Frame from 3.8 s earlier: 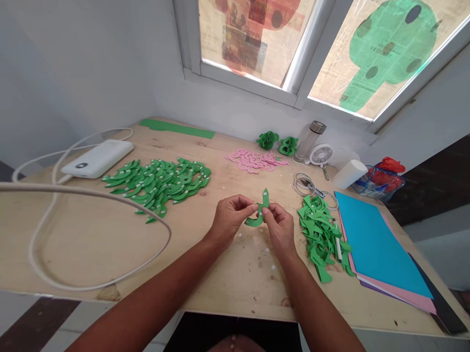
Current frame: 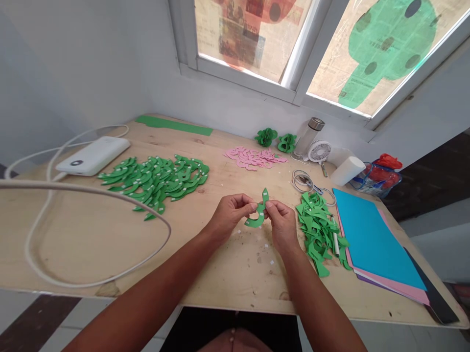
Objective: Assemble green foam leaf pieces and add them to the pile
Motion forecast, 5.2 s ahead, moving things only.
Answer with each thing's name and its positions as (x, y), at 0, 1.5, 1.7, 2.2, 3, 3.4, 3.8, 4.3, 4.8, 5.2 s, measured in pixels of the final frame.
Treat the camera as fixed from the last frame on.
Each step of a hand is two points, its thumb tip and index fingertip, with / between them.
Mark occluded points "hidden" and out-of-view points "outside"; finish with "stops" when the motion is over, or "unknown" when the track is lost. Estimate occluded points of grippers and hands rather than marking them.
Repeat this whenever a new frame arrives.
wavy green foam leaf piece: (261, 210) (250, 220) (250, 222) (250, 222) (252, 213) (253, 214) (252, 216) (254, 216) (254, 214) (256, 211)
right hand: (267, 204)/(260, 207) (255, 212)/(251, 217) (254, 214)/(249, 219) (253, 213)/(251, 221) (258, 207)/(254, 215) (257, 209)/(253, 213) (264, 209)/(258, 205) (262, 208)/(257, 209) stops

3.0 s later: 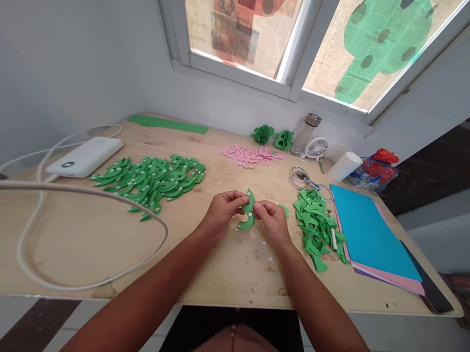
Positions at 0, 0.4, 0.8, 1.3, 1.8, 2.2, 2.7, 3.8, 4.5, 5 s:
right hand: (255, 205)/(251, 213) (254, 207)/(250, 211) (261, 206)/(255, 202) (258, 205)/(254, 206) (258, 205)/(253, 205) (259, 205)/(254, 207) (266, 204)/(261, 203) (258, 204)/(257, 207) stops

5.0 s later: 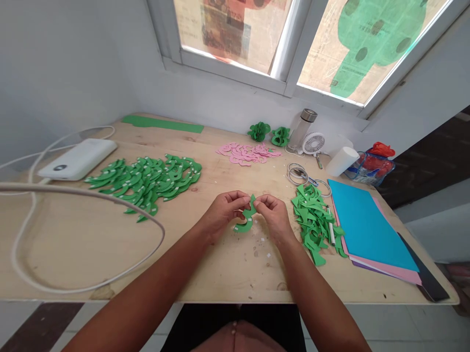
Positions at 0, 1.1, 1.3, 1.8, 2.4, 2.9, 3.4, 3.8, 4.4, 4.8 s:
wavy green foam leaf piece: (248, 214) (247, 215) (248, 214) (251, 211) (250, 203) (250, 202) stops
left hand: (252, 200)/(250, 204) (253, 202)/(252, 202) (252, 199)/(251, 204) (254, 211)/(253, 213) (253, 203)/(251, 207) (254, 206)/(250, 211) (251, 204)/(251, 207) stops

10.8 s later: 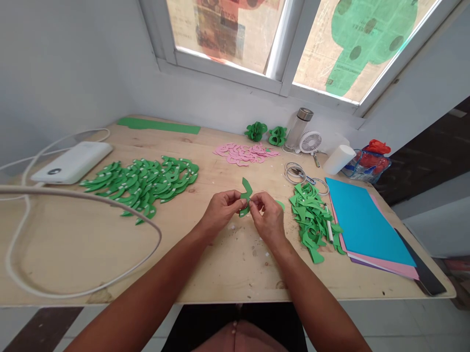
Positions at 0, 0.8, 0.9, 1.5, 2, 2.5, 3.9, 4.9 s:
wavy green foam leaf piece: (247, 197) (245, 196) (245, 195) (243, 197) (244, 197) (247, 195) (256, 187) (258, 184)
right hand: (252, 204)/(250, 206) (267, 195)/(267, 189) (261, 197)/(260, 191) (250, 205)/(250, 207) (250, 204)/(251, 207) (253, 201)/(254, 204) stops

